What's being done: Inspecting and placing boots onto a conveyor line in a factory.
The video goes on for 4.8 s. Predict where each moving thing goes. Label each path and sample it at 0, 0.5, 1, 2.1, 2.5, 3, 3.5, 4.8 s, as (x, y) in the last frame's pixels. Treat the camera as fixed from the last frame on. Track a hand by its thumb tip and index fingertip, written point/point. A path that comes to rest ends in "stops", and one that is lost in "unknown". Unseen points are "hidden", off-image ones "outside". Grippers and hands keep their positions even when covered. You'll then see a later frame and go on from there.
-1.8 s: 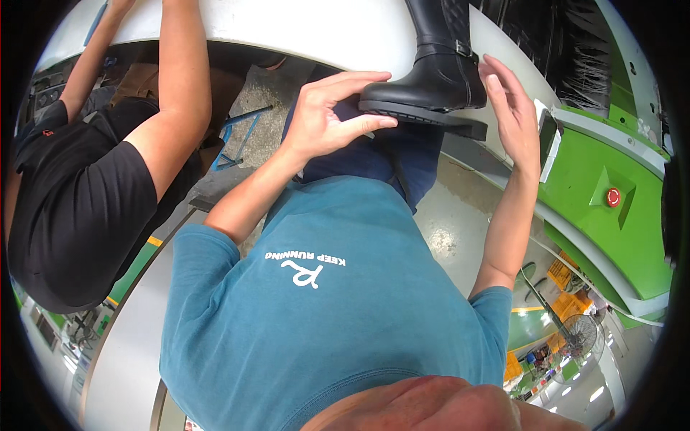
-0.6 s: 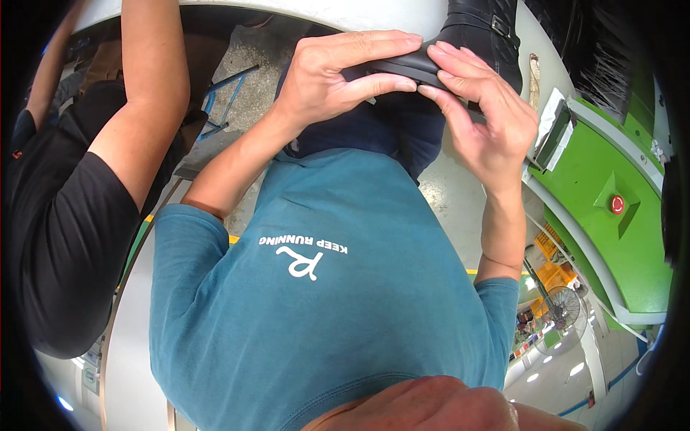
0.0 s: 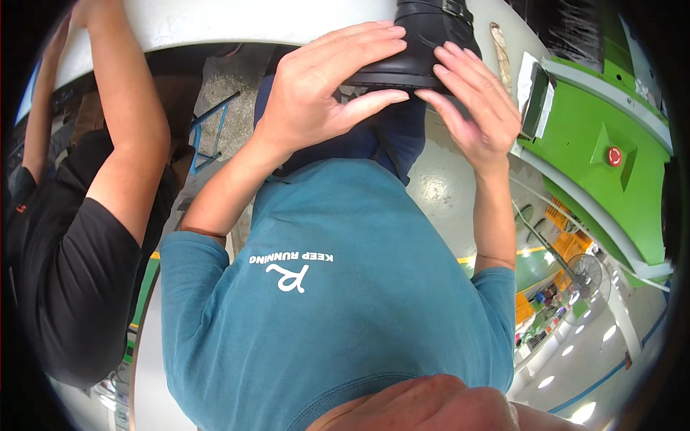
tall black buckled boot: (429, 32) (439, 27) (435, 12) (526, 18) (508, 10) (508, 11) (485, 22) (407, 35)
left hand: (394, 91)/(403, 48) (410, 92)/(415, 50) (404, 85)/(405, 48) (530, 51)/(579, 17) (511, 52)/(543, 3) (508, 63)/(533, 6) (452, 54)/(498, 8) (390, 94)/(393, 31)
right hand: (425, 91)/(441, 61) (429, 86)/(444, 75) (435, 86)/(444, 67) (594, 137)/(621, 94) (576, 74)/(543, 26) (570, 69)/(546, 29) (525, 93)/(554, 52) (451, 96)/(481, 18)

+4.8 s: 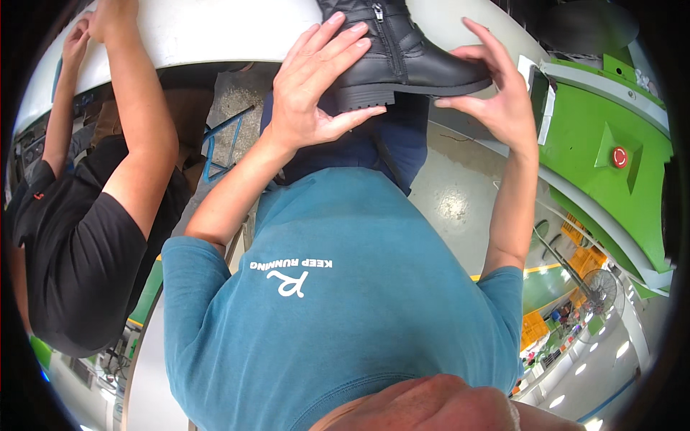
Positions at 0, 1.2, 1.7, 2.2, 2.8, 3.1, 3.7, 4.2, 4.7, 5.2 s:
tall black buckled boot: (386, 45) (368, 41) (365, 28) (385, 21) outside outside hidden hidden hidden hidden
left hand: (375, 104)/(370, 42) (349, 88)/(334, 46) (343, 92)/(321, 55) (322, 109)/(306, 60) (320, 13)/outside (336, 42)/outside outside unknown
right hand: (436, 103)/(458, 20) (385, 98)/(397, 72) (403, 64)/(428, 16) (409, 41)/(400, 25) (389, 38)/(393, 2) outside (437, 8)/(426, 5) (418, 6)/(411, 7) (404, 7)/(404, 9) (427, 10)/(420, 10)

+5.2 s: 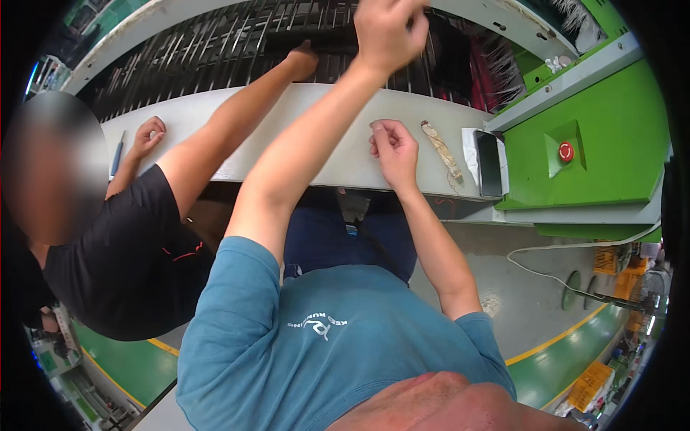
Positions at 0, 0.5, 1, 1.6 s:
left hand: (419, 9)/(422, 2) (407, 99)/(410, 95) stops
right hand: (380, 128)/(377, 130) outside outside (442, 79)/(444, 58)

